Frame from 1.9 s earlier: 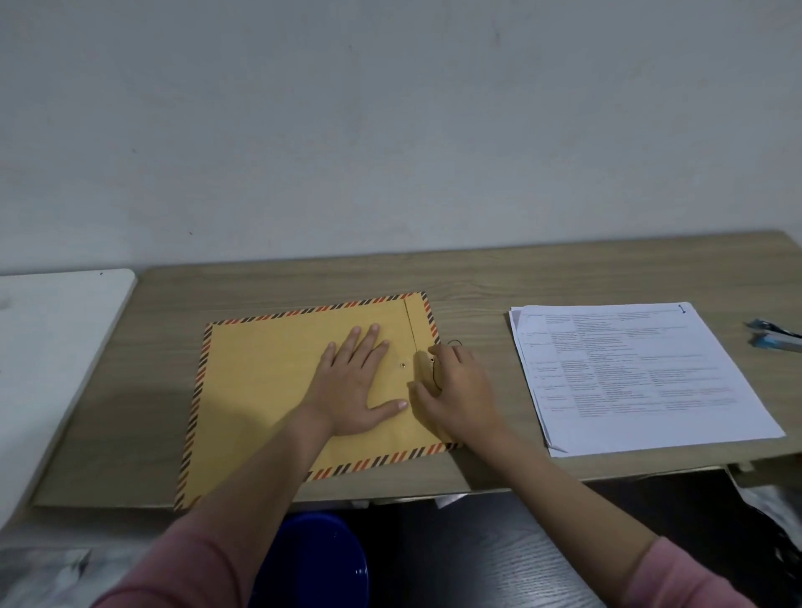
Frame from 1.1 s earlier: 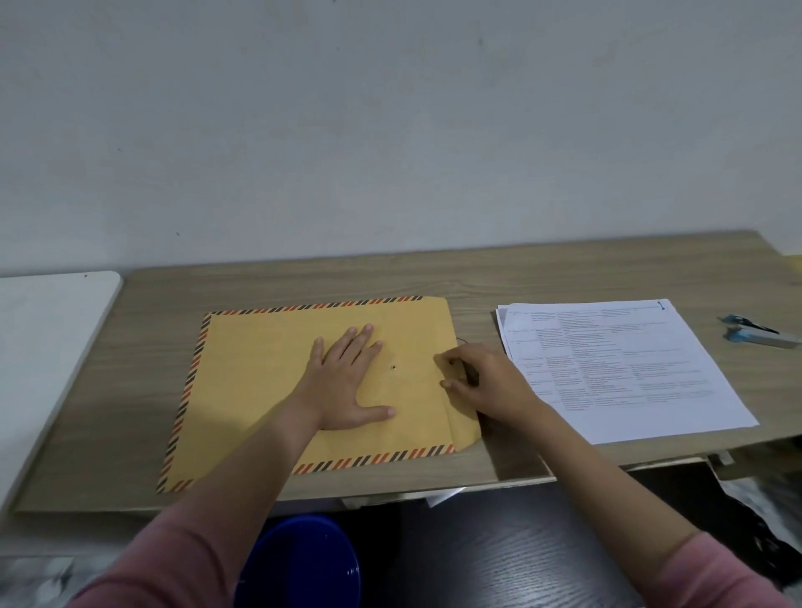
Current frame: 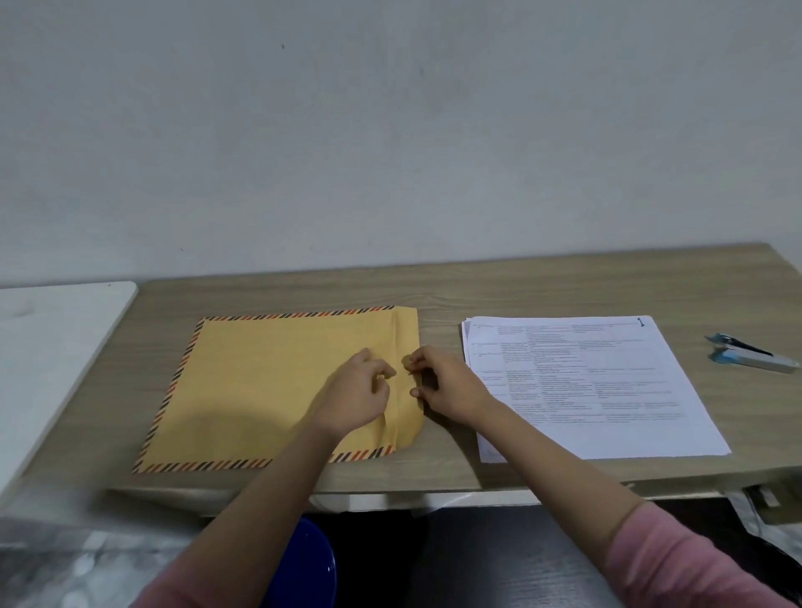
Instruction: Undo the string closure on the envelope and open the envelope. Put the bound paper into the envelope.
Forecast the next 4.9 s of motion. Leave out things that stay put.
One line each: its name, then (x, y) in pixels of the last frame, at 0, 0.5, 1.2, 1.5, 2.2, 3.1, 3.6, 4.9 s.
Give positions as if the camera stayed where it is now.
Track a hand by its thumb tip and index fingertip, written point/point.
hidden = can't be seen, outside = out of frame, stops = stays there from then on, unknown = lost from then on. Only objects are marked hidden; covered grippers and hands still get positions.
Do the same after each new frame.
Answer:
yellow envelope with striped border: (288, 385) (290, 384) (293, 388) (290, 388) (285, 388) (301, 376) (314, 363) (327, 373)
stapled stack of printed paper: (585, 382) (585, 382) (571, 379) (543, 394) (573, 354) (512, 363) (506, 364) (485, 350)
left hand: (386, 383)/(396, 372) (404, 409)/(396, 382) (405, 410)/(397, 386) (403, 411)/(396, 386) (405, 404)/(393, 374) (401, 404)/(410, 366) (391, 389)/(419, 348) (416, 392)/(427, 332)
right hand: (414, 394)/(410, 364) (491, 375)/(491, 347) (619, 384)/(659, 362) (634, 380)/(635, 353) (698, 355)/(690, 312) (613, 343)/(593, 312) (612, 326)/(588, 306) (574, 326)/(564, 291)

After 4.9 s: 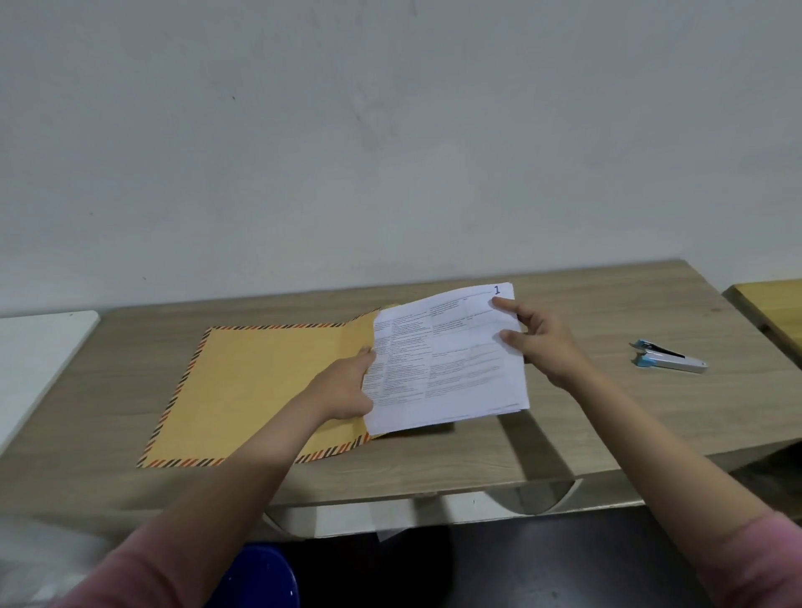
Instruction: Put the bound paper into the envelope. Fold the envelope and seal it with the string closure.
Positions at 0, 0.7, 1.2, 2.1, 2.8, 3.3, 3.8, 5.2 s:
yellow envelope with striped border: (278, 389) (309, 384) (315, 397) (277, 399) (267, 429) (337, 496) (346, 483) (331, 484)
stapled stack of printed paper: (426, 361) (413, 378) (407, 390) hidden hidden hidden hidden hidden
left hand: (363, 404)/(375, 347) (374, 406)/(387, 346) (391, 416)/(400, 356) (354, 422)/(351, 379) (339, 415)/(334, 381) (336, 433)/(325, 373) (336, 426)/(321, 371) (327, 429)/(315, 372)
right hand: (502, 335)/(493, 304) (437, 369)/(442, 339) (402, 386)/(415, 365) (417, 404)/(422, 391) (375, 410)/(385, 384) (358, 377)/(351, 366) (369, 384)/(366, 369) (347, 390)/(348, 379)

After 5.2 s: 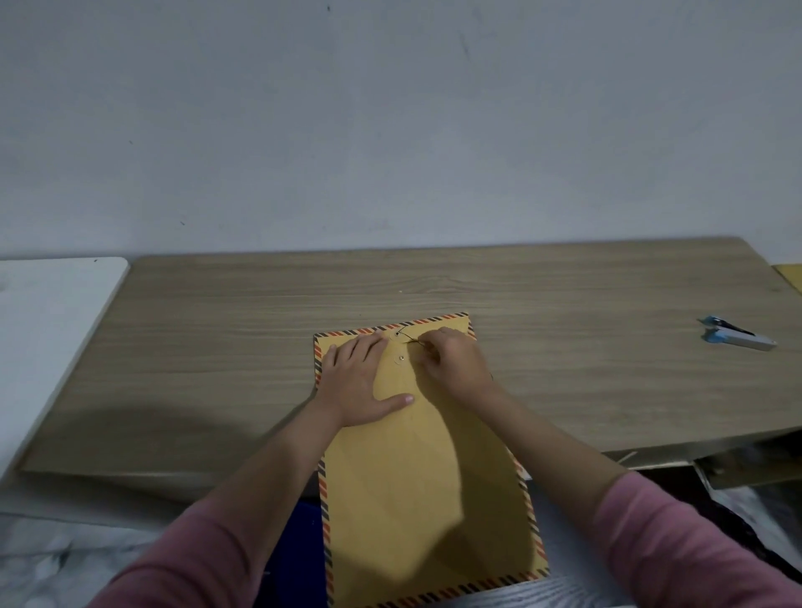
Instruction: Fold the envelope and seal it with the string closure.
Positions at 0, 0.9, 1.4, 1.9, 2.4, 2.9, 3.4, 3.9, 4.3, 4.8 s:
right hand: (424, 356)/(422, 344) (421, 340)/(427, 339) (422, 373)/(427, 359) (403, 368)/(404, 365) (400, 333)/(396, 330) (410, 339)/(408, 334) (406, 337)/(407, 336) (385, 338)/(395, 328) (395, 327)/(406, 319) (398, 319)/(409, 313)

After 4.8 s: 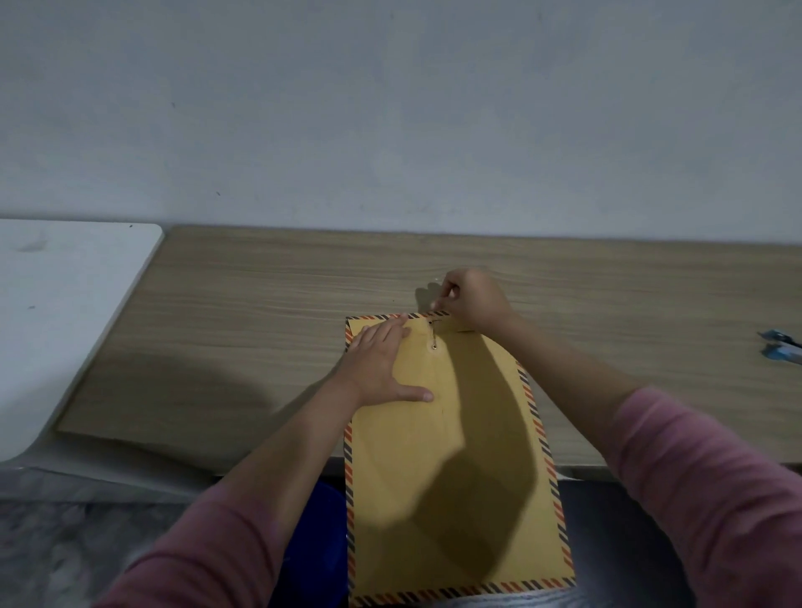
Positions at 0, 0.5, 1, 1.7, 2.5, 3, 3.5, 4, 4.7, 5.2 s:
left hand: (434, 395)/(410, 322) (433, 395)/(408, 323) (435, 396)/(432, 330) (436, 395)/(423, 326) (441, 387)/(425, 325) (442, 388)/(418, 322) (439, 395)/(413, 322) (434, 413)/(414, 327) stops
right hand: (434, 308)/(445, 303) (431, 315)/(445, 304) (432, 307)/(446, 304) (415, 316)/(442, 306) (451, 330)/(464, 333) (468, 384)/(461, 360) (437, 372)/(436, 363) (426, 328)/(429, 325) (453, 327)/(458, 328) (421, 324)/(426, 324)

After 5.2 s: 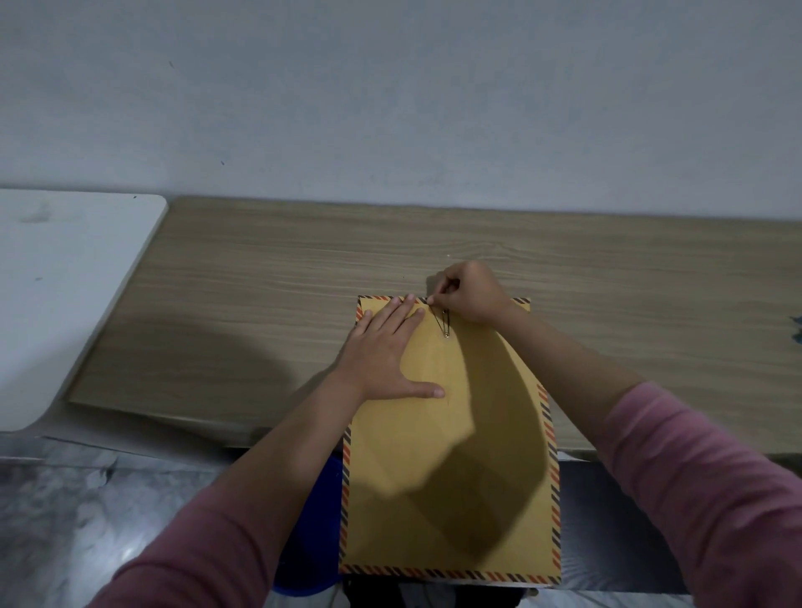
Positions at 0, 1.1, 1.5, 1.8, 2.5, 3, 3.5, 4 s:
yellow envelope with striped border: (447, 426) (448, 428) (449, 428) (448, 426) (421, 412) (401, 347) (345, 181) (331, 251)
left hand: (446, 392)/(422, 304) (447, 391)/(423, 304) (447, 389)/(422, 303) (441, 375)/(407, 310) (407, 364)/(373, 303) (448, 211)/(424, 157) (304, 17)/outside (234, 187)/(211, 130)
right hand: (432, 302)/(437, 302) (469, 334)/(460, 331) (469, 341)/(461, 337) (450, 358)/(456, 334) (451, 336)/(480, 302) (467, 250)/(488, 225) (481, 49)/(498, 33) (420, 205)/(430, 164)

